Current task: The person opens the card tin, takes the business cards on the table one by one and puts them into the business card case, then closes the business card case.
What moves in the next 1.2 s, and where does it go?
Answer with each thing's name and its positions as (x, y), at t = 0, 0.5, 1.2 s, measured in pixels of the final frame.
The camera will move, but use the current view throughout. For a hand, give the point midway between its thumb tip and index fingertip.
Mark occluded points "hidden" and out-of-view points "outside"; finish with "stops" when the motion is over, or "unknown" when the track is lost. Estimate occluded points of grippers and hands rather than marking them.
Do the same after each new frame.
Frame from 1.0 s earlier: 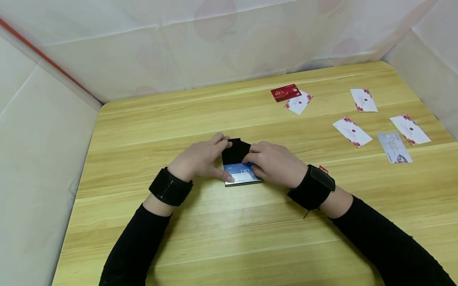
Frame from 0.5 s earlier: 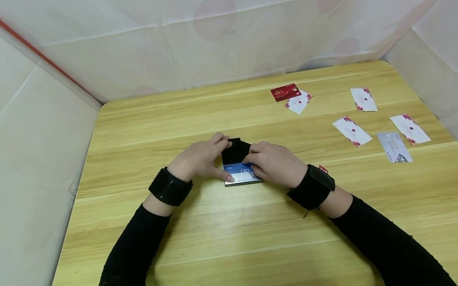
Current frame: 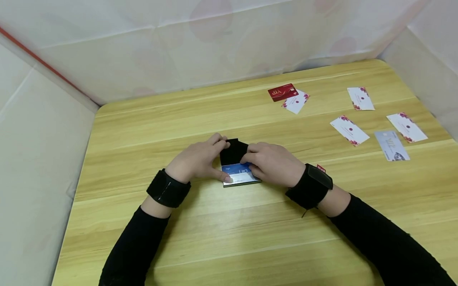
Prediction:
right hand: (249, 166) (262, 148) (290, 123)

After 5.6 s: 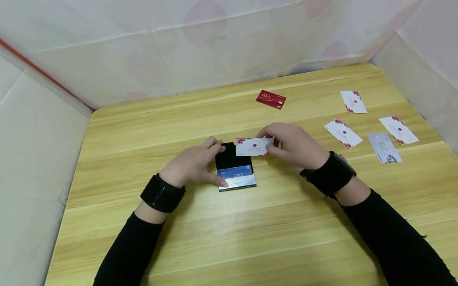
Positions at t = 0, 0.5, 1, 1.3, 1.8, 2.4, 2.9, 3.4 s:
white floral business card: (255, 147) (238, 161) (235, 165) (234, 165) (235, 169) (235, 172) stops
right hand: (266, 143) (248, 156) (245, 160) (245, 162) (244, 164) (246, 168) stops

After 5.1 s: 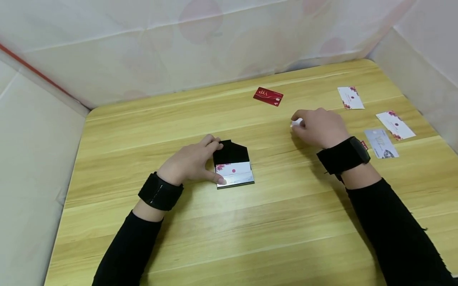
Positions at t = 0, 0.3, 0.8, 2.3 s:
white floral business card: (303, 125) (285, 128) (283, 131) (259, 137)
right hand: (299, 123) (284, 130) (290, 129) (272, 130)

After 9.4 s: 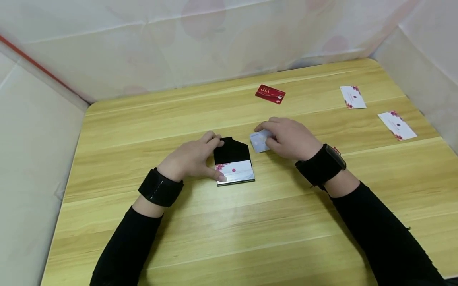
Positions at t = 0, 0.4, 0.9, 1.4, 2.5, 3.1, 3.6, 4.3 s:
silver-gray card: (263, 141) (260, 140) (250, 144) (240, 153) (232, 162) (232, 169) stops
right hand: (266, 134) (262, 136) (258, 138) (250, 148) (240, 158) (240, 165) (240, 165) (251, 149)

